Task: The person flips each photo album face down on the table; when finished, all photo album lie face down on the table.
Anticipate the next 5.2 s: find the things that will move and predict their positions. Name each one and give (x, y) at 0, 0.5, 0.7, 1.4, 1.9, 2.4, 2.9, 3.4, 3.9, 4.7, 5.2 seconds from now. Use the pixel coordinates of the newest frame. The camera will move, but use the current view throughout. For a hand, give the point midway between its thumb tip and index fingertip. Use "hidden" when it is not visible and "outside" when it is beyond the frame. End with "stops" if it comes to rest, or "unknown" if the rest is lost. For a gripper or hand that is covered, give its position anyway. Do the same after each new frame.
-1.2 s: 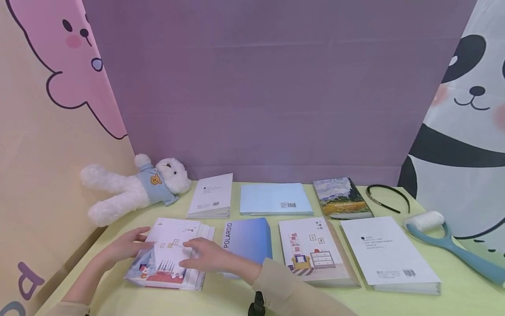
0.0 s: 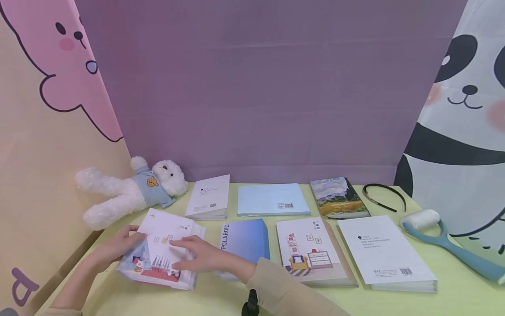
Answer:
white illustrated photo album with blue spine: (162, 249) (160, 241) (160, 239) (165, 240) (173, 239) (179, 239) (188, 239) (195, 243) (187, 246) (178, 249) (178, 249)
left hand: (159, 229) (159, 212) (161, 211) (170, 212) (178, 215) (185, 214) (192, 227) (198, 233) (194, 240) (187, 243) (186, 243)
right hand: (185, 250) (180, 239) (180, 236) (183, 233) (191, 223) (194, 229) (204, 217) (210, 224) (217, 230) (208, 243) (207, 246)

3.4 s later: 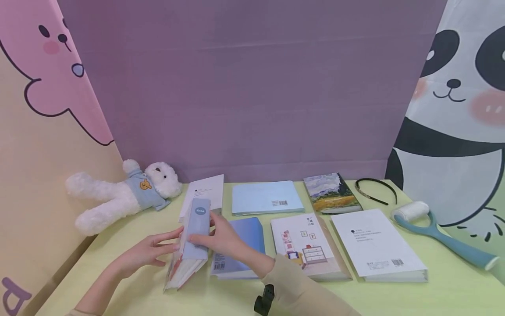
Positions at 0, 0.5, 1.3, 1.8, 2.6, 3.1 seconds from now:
white illustrated photo album with blue spine: (190, 244) (182, 248) (174, 251) stops
left hand: (194, 234) (189, 241) (182, 244) (181, 245) (182, 243) (182, 224)
right hand: (205, 224) (212, 230) (204, 243) (203, 247) (205, 239) (226, 215)

